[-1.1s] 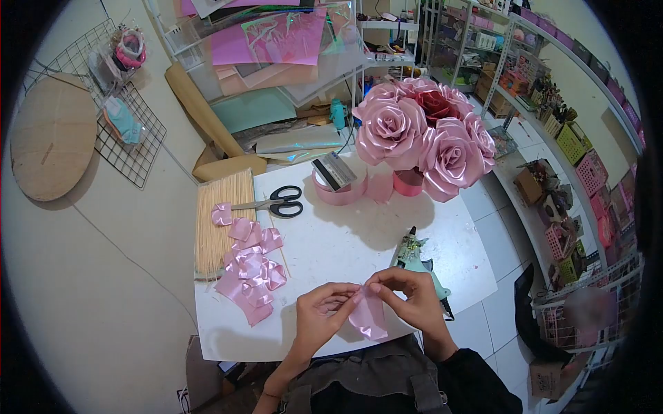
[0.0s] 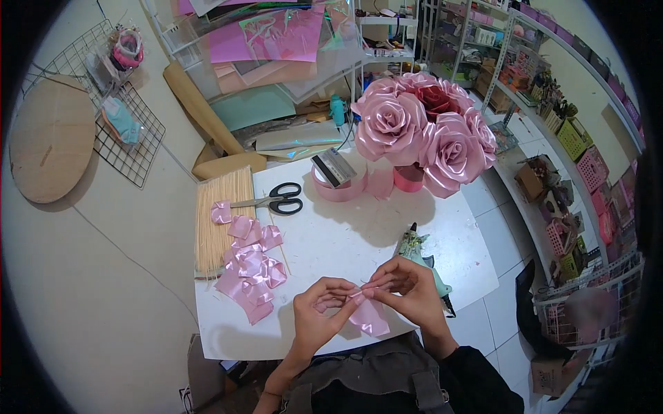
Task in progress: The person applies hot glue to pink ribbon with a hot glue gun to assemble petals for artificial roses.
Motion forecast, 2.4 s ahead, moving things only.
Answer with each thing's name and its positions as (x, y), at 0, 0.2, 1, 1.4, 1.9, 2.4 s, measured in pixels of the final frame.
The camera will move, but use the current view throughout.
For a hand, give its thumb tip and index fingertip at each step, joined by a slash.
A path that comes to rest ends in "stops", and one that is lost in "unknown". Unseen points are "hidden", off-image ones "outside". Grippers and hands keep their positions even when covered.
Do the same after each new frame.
pink satin ribbon piece: (369, 314) (363, 318) (349, 298) (348, 284) (362, 303) (357, 314)
left hand: (360, 298)/(351, 285) (354, 298)/(341, 282) (330, 286)/(304, 266) (321, 287)/(288, 264) (356, 312)/(355, 275) (351, 300)/(355, 288)
right hand: (369, 293)/(375, 278) (367, 297)/(375, 284) (376, 297)/(389, 250) (364, 295)/(379, 263) (372, 291)/(371, 279) (372, 307)/(365, 302)

